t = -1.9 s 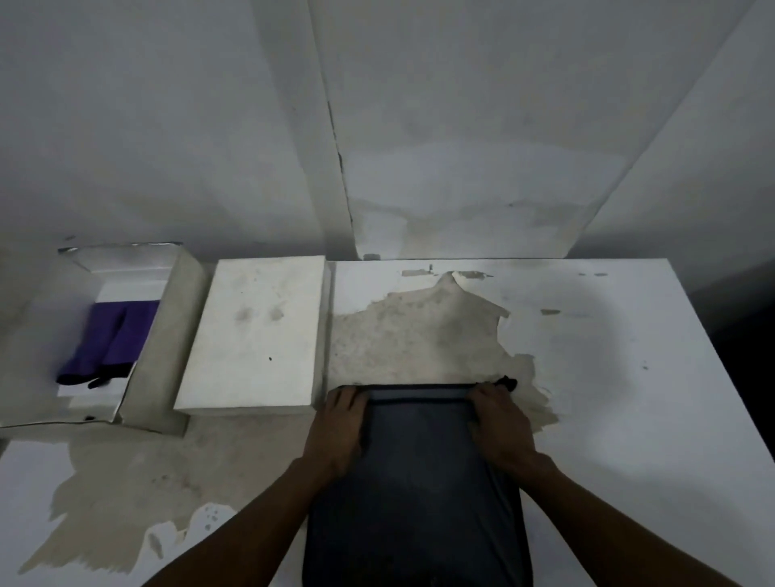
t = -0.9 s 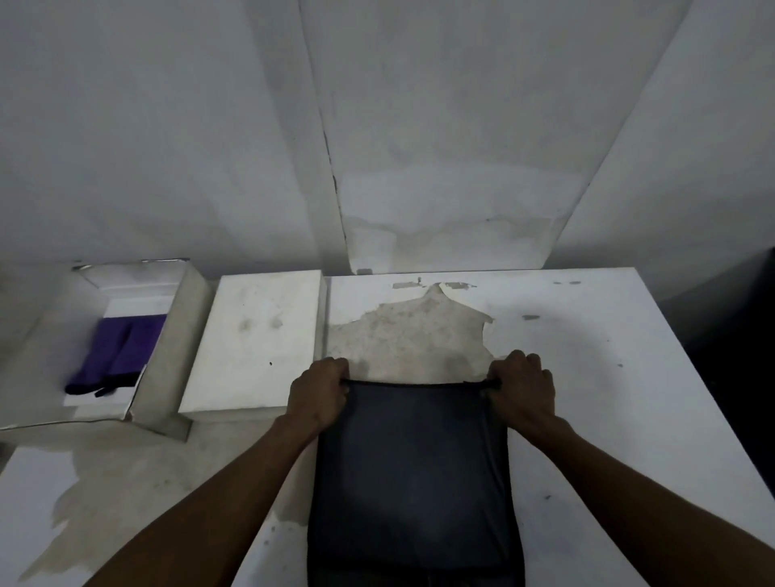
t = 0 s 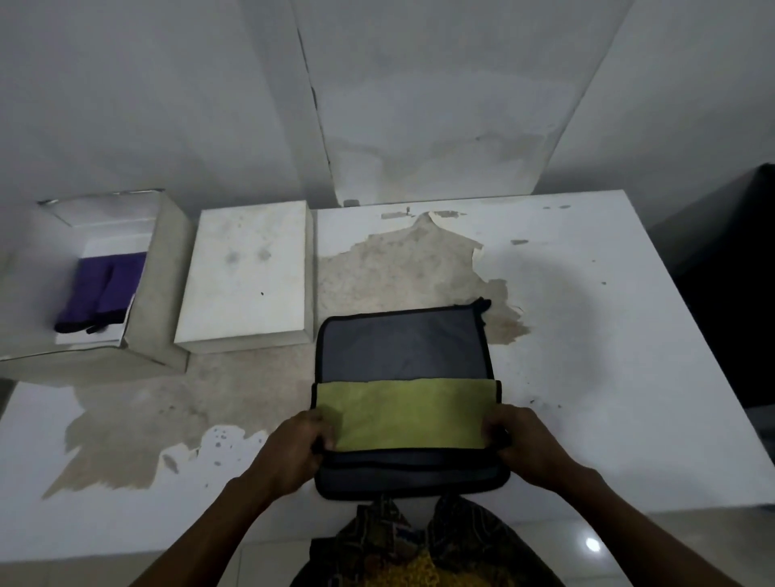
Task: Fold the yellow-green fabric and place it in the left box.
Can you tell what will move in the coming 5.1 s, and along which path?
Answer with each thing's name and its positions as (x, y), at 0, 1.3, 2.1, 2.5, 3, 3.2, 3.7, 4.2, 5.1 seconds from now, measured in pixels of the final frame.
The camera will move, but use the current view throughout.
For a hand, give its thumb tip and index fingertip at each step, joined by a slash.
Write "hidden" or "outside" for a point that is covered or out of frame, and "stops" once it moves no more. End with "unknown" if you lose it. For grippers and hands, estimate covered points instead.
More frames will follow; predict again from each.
yellow-green cloth with gray back: (407, 415) (406, 422) (398, 419) (400, 420) (407, 425) (410, 437) (411, 445) (412, 445) (406, 448)
left hand: (312, 454)/(326, 453) (315, 396)/(307, 392) (362, 417)/(338, 372) (342, 401)/(334, 379) (310, 418)/(317, 409) (298, 437)/(309, 430) (288, 466)/(305, 460) (311, 445)/(309, 446) (362, 441)/(355, 403)
right hand: (506, 451)/(492, 446) (494, 395)/(498, 389) (430, 418)/(456, 368) (449, 409)/(468, 375) (500, 410)/(491, 403) (518, 437)/(504, 424) (519, 473)/(510, 458) (508, 451)/(502, 437) (448, 439)/(467, 394)

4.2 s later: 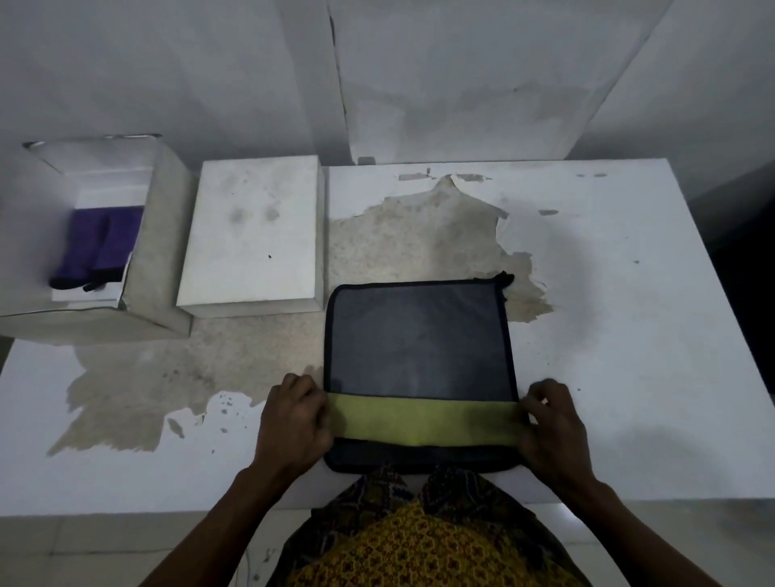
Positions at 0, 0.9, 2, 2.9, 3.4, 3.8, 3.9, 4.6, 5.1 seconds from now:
yellow-green cloth with gray back: (424, 421) (417, 424) (433, 383) (364, 270) (260, 286) (148, 270) (124, 262) (97, 222) (127, 214)
left hand: (321, 418)/(319, 418) (373, 416)/(366, 377) (445, 366)/(445, 325) (356, 213)/(338, 158) (185, 212)/(223, 245) (85, 225)/(93, 209) (65, 225)/(78, 215) (61, 208)/(68, 197) (101, 207)/(110, 199)
right hand: (524, 433)/(520, 419) (463, 418)/(484, 373) (472, 349)/(455, 340) (344, 272)/(352, 221) (220, 280)/(220, 230) (88, 266)/(102, 212) (69, 260)/(74, 201) (63, 228)/(90, 201) (85, 218)/(90, 203)

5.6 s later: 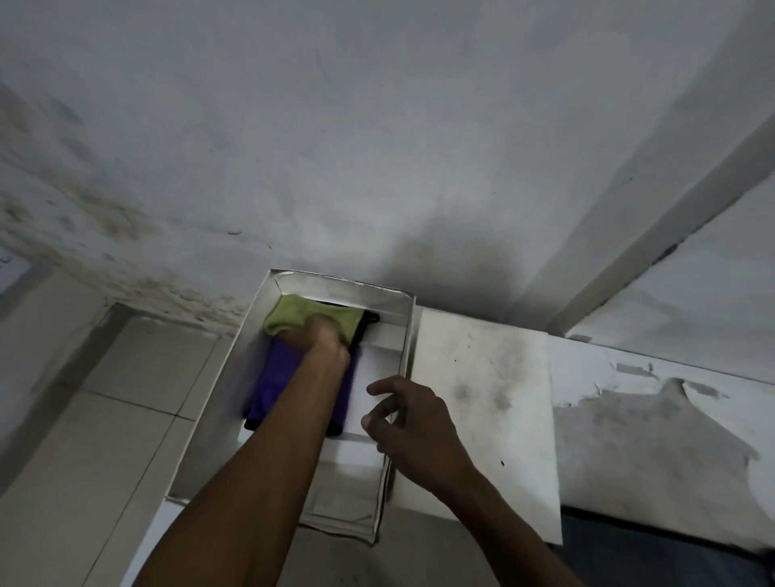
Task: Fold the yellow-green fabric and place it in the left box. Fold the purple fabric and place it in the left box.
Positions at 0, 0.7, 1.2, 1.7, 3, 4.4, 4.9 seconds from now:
purple cloth with gray back: (666, 557) (666, 557) (666, 557) (666, 557) outside outside outside
left hand: (320, 326)/(301, 313) (333, 342)/(309, 332) (380, 364)/(374, 347) (641, 556)/(650, 551) (613, 571)/(616, 559) (626, 532)/(637, 532) outside
right hand: (370, 417)/(366, 390) (391, 421)/(388, 399) (517, 517)/(513, 496) outside outside/(729, 552) outside outside

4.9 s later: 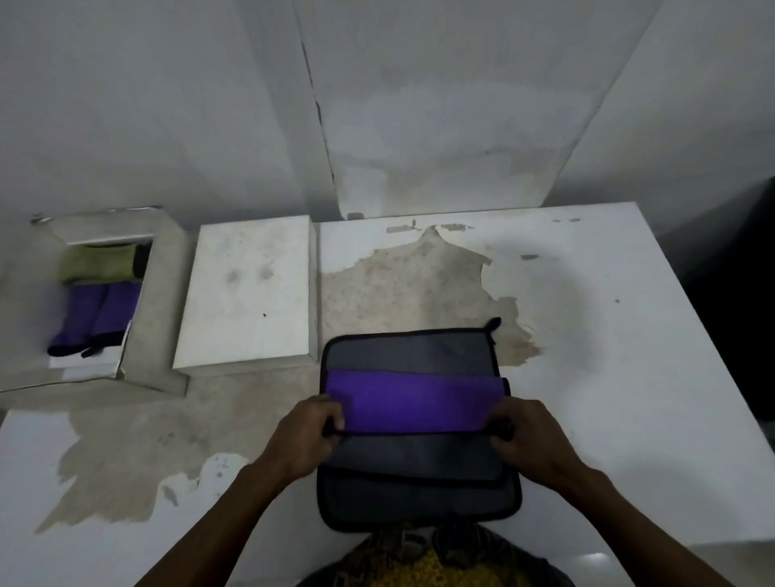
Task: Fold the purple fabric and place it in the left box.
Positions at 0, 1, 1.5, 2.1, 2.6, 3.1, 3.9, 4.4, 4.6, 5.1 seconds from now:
purple cloth with gray back: (415, 409) (414, 431) (414, 431) (411, 445) (412, 439) (403, 440) (412, 452) (416, 468) stops
left hand: (331, 437)/(337, 436) (330, 471)/(338, 471) (315, 498)/(330, 477) (348, 471)/(338, 474) (407, 451)/(395, 398) (365, 446)/(337, 386) (314, 445)/(319, 440) (301, 497)/(314, 489) (301, 499)/(317, 494) (303, 494)/(318, 484)
right hand: (495, 439)/(484, 433) (488, 489)/(484, 485) (501, 502)/(488, 486) (485, 473)/(487, 472) (424, 446)/(435, 395) (439, 444)/(467, 381) (514, 446)/(502, 433) (529, 484)/(514, 472) stops

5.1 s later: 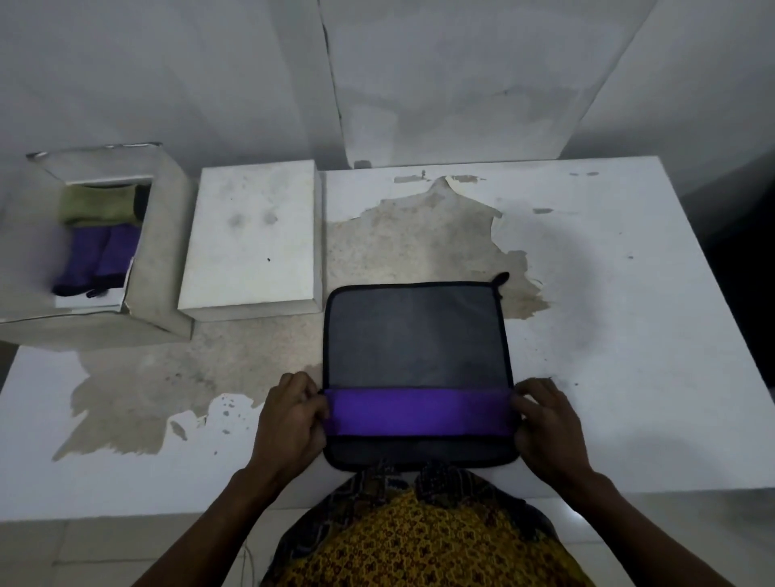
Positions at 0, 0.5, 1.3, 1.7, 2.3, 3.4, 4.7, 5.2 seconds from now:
purple cloth with gray back: (419, 411) (421, 411) (419, 414) (431, 416) (421, 385) (401, 288) (362, 262) (331, 261)
left hand: (307, 430)/(322, 421) (416, 415)/(412, 372) (374, 414)/(384, 375) (415, 409)/(415, 389) (443, 362)/(453, 320) (392, 206)/(384, 149) (330, 264)/(347, 230) (329, 294)/(322, 232)
right hand: (527, 425)/(515, 420) (428, 410)/(434, 367) (463, 407)/(487, 364) (459, 403)/(485, 360) (470, 355)/(478, 331) (356, 314)/(388, 229) (390, 208)/(373, 204) (332, 225)/(376, 215)

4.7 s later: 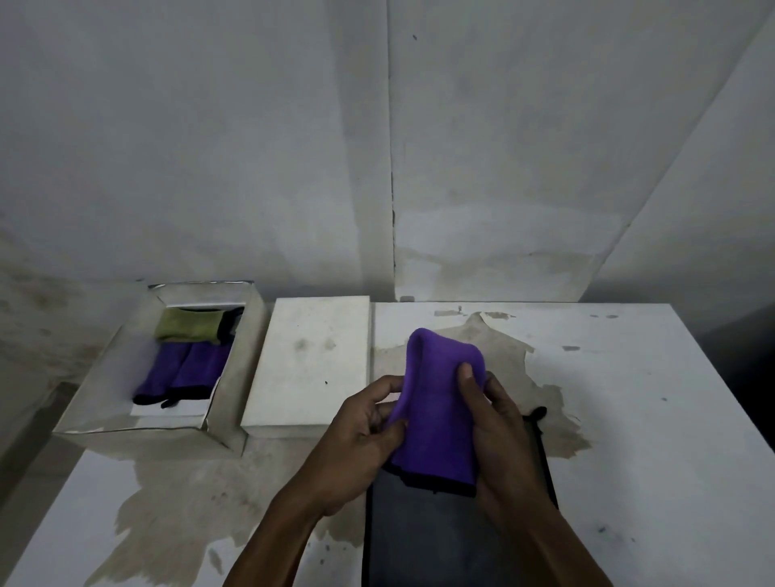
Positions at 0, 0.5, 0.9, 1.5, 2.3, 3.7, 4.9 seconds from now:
purple cloth with gray back: (438, 409) (411, 406) (357, 397) (166, 386) (225, 356) (236, 356) (233, 354)
left hand: (410, 408)/(426, 381) (411, 437)/(403, 379) (366, 461)/(353, 372) (169, 403)/(165, 367) (212, 370)/(224, 357) (242, 372)/(247, 339) (237, 379)/(235, 350)
right hand: (462, 367)/(447, 362) (418, 379)/(446, 367) (369, 347)/(364, 350) (179, 370)/(175, 371) (207, 369)/(226, 355) (208, 378)/(230, 356) (212, 379)/(228, 374)

